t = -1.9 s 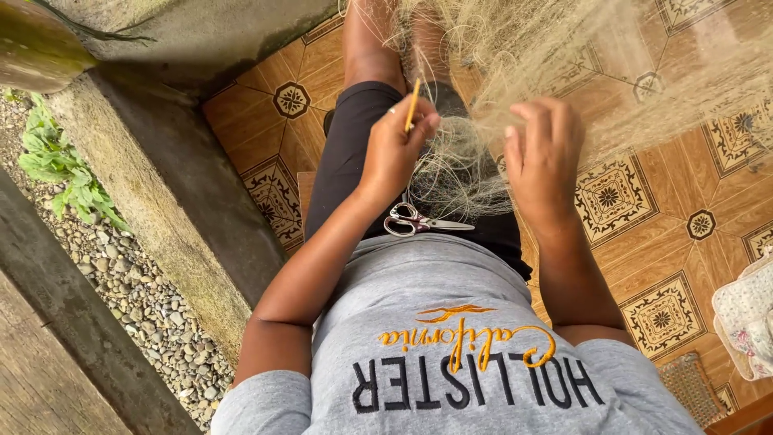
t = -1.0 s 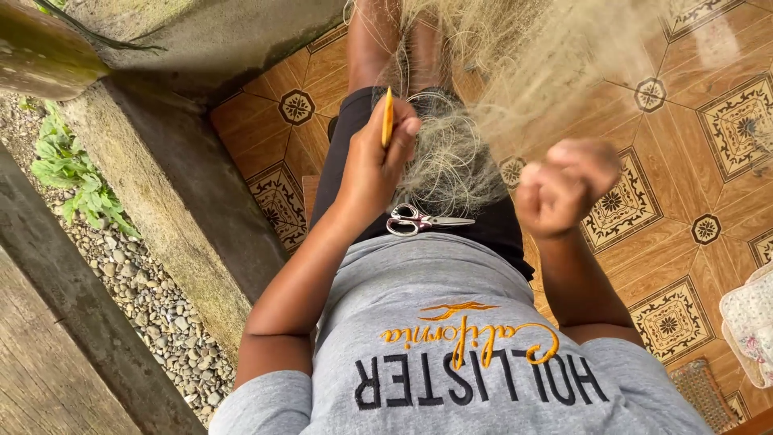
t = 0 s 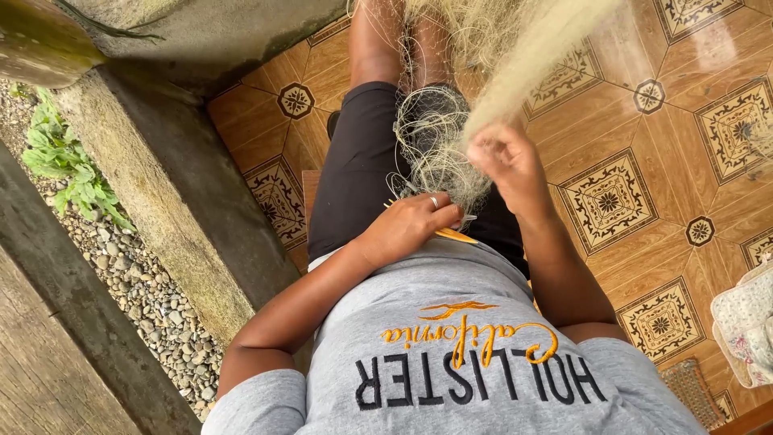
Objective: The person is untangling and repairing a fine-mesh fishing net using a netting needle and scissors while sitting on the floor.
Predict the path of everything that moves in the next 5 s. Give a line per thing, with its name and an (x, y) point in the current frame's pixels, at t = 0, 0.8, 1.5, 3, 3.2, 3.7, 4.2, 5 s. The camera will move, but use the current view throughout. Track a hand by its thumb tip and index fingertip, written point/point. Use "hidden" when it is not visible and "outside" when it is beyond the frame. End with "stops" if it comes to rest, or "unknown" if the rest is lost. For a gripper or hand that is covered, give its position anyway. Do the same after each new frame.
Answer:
yellow netting needle: (440, 230) (428, 225) (445, 141) (374, 45) (362, 99) (385, 169) (416, 148) (355, 79)
pale fine-mesh fishing net: (489, 91) (514, 124) (519, 132) (523, 114) (519, 115) (520, 129) (521, 128) (522, 121)
left hand: (457, 223)/(454, 218) (456, 209)/(465, 197) (449, 137)/(457, 103) (404, 33)/(412, 37) (392, 78)/(398, 82) (408, 155)/(409, 153) (433, 153)/(429, 112) (381, 72)/(385, 80)
right hand: (469, 154)/(473, 150) (558, 202)/(561, 193) (565, 225)/(539, 223) (644, 114)/(624, 86) (617, 144)/(628, 111) (601, 180)/(610, 167) (610, 189)/(626, 165) (615, 165)/(636, 128)

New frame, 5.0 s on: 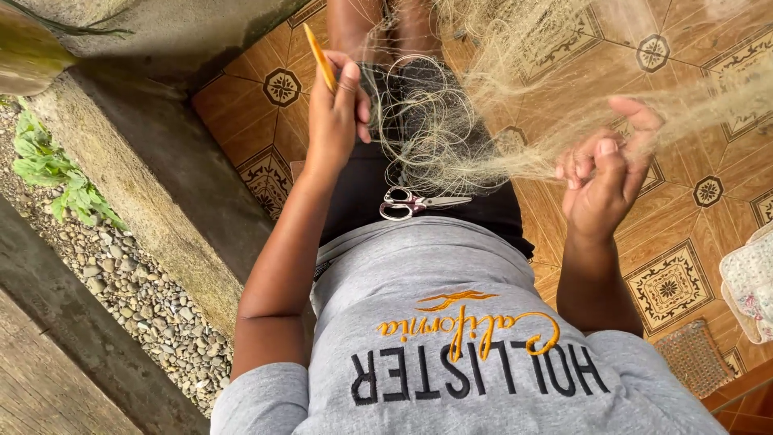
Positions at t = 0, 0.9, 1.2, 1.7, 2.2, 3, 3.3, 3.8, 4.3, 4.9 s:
yellow netting needle: (326, 73) (310, 89) (285, 73) (277, 61) (276, 62) (414, 107) (399, 117) (419, 133) (424, 74) (424, 70)
pale fine-mesh fishing net: (501, 103) (485, 100) (489, 95) (494, 96) (495, 96) (497, 102) stops
left hand: (352, 64)/(358, 72) (337, 78)/(343, 85) (308, 54)/(318, 64) (291, 38)/(301, 48) (288, 38)/(299, 47) (431, 105)/(421, 93) (424, 120)/(398, 150) (420, 128)/(425, 112) (433, 82)/(422, 74) (432, 75)/(428, 70)
right hand: (602, 142)/(620, 101) (616, 103)/(627, 69) (591, 113)/(594, 97) (637, 104)/(616, 103) (673, 117)/(647, 120) (579, 145)/(561, 149) (591, 152)/(573, 166) (610, 169)/(578, 160) (647, 159)/(611, 146) (646, 154)/(636, 134)

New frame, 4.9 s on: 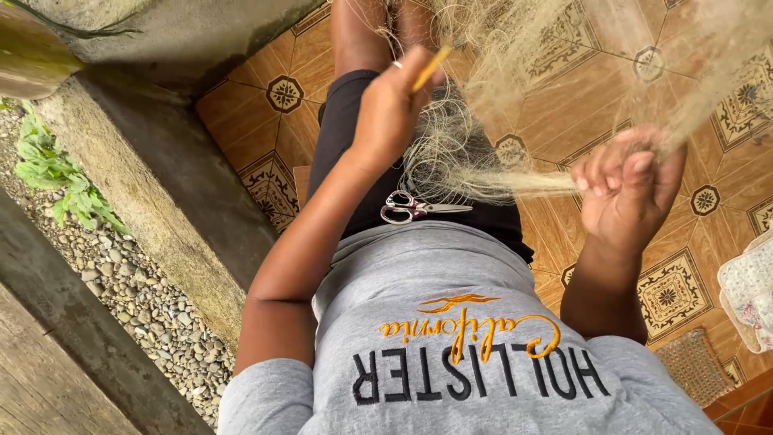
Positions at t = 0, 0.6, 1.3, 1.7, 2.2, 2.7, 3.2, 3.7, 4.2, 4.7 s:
yellow netting needle: (424, 75) (336, 19) (349, 18) (362, 21) (424, 62) (407, 27) (387, 31) (385, 40) (409, 65) (390, 68)
pale fine-mesh fishing net: (495, 109) (486, 106) (485, 102) (485, 102) (486, 104) (489, 106) (491, 104) (488, 97) (487, 85) (497, 69)
left hand: (432, 79)/(428, 75) (360, 3)/outside outside/(389, 6) (387, 5)/(398, 15) (434, 81)/(420, 74) (428, 25)/(420, 11) (408, 26)/outside (406, 35)/outside (433, 58)/(427, 52) (418, 60)/(412, 51)
right hand: (644, 158)/(634, 139) (680, 107)/(732, 79) (664, 95)/(675, 65) (662, 89)/(663, 62) (669, 71)/(668, 42) (673, 68)/(664, 51) (662, 87)/(677, 52) (619, 71)/(644, 38) (539, 157)/(555, 151) (441, 111)/(413, 60)

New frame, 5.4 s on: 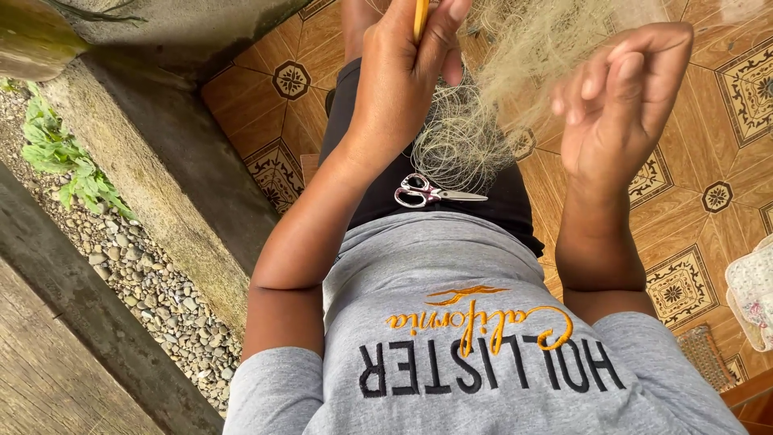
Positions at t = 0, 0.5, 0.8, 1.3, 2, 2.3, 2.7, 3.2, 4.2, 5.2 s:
yellow netting needle: (420, 19) (420, 22) (425, 25) (419, 23) (420, 22) (424, 21) (423, 21) (420, 21) (379, 153) (408, 183)
pale fine-mesh fishing net: (507, 79) (502, 75) (499, 78) (501, 79) (499, 80) (500, 80) (500, 80) (500, 80) (510, 88) (515, 114)
left hand: (461, 11)/(472, 1) (460, 19)/(466, 21) (464, 24)/(467, 24) (457, 22)/(462, 26) (461, 17)/(465, 22) (463, 17)/(472, 8) (461, 15)/(469, 13) (459, 14)/(470, 15) (405, 149)/(401, 155) (414, 182)/(417, 170)
right hand: (631, 60)/(625, 54) (533, 71)/(533, 86) (542, 54)/(521, 59) (544, 54)/(525, 69) (550, 63)/(514, 82) (547, 49)/(517, 67) (542, 49)/(521, 54) (547, 48)/(534, 85) (571, 126)/(574, 118) (650, 169)/(655, 149)

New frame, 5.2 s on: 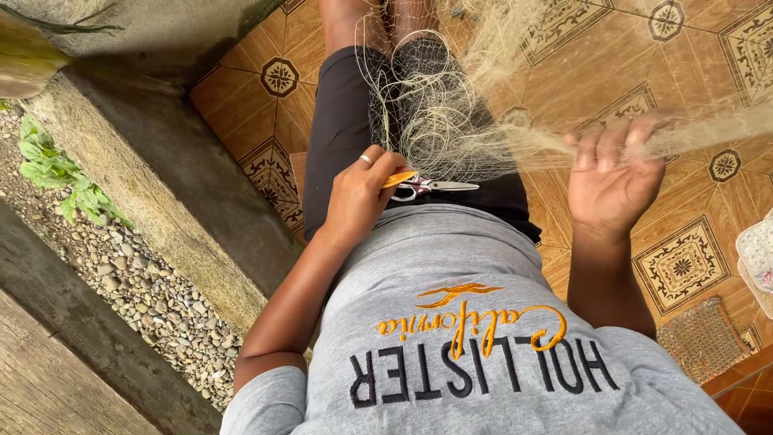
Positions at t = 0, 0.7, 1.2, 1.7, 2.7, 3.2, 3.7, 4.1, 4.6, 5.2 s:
yellow netting needle: (394, 180) (345, 129) (453, 51) (326, 48) (317, 31) (378, 84) (416, 129) (445, 169) (476, 189) (491, 189)
pale fine-mesh fishing net: (495, 103) (492, 108) (500, 112) (487, 100) (476, 95) (474, 97) (481, 96) stops
left hand: (400, 178)/(401, 166) (374, 126)/(381, 120) (487, 73)/(464, 28) (361, 50)/(360, 53) (356, 28)/(351, 36) (406, 87)/(394, 96) (429, 131)/(428, 110) (435, 148)/(460, 143) (462, 177)/(504, 146) (479, 176)/(521, 158)
right hand: (636, 149)/(639, 128) (598, 207)/(601, 202) (659, 202)/(654, 174) (653, 119)/(664, 109) (655, 82)/(665, 76) (646, 119)/(667, 98) (706, 98)/(706, 86) (651, 114)/(670, 100) (672, 117)/(690, 76) (695, 134)/(669, 83)

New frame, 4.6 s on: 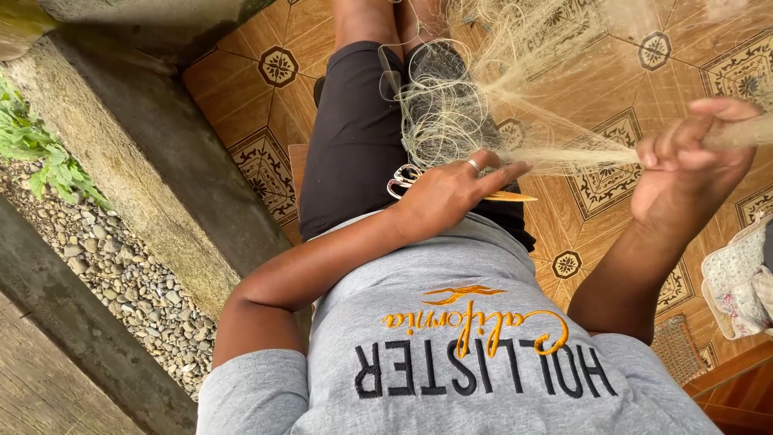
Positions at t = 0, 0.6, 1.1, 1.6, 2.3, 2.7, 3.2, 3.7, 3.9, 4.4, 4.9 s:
yellow netting needle: (489, 195) (504, 196) (494, 186) (483, 82) (344, 114) (361, 135) (426, 213) (443, 210) (427, 190) (424, 186) (440, 208)
pale fine-mesh fishing net: (507, 103) (511, 104) (516, 107) (530, 129) (529, 116) (515, 115) (490, 117) (501, 118) (512, 116) (518, 118) (503, 121)
left hand: (475, 181)/(523, 155) (493, 182)/(538, 168) (478, 187)/(526, 175) (485, 98)/(505, 53) (383, 120)/(377, 120) (391, 131)/(383, 131) (426, 203)/(441, 189) (435, 209)/(455, 193) (424, 190)/(437, 176) (419, 184)/(431, 173) (443, 211)/(472, 186)
right hand: (692, 143)/(712, 105) (715, 162)/(692, 110) (653, 153)/(646, 148) (632, 173)/(634, 156) (654, 155)/(636, 153) (659, 152)/(642, 150) (691, 156)/(673, 168) (682, 156)/(672, 152) (679, 153)/(663, 159) (639, 173)/(671, 118) (674, 184)/(670, 158)

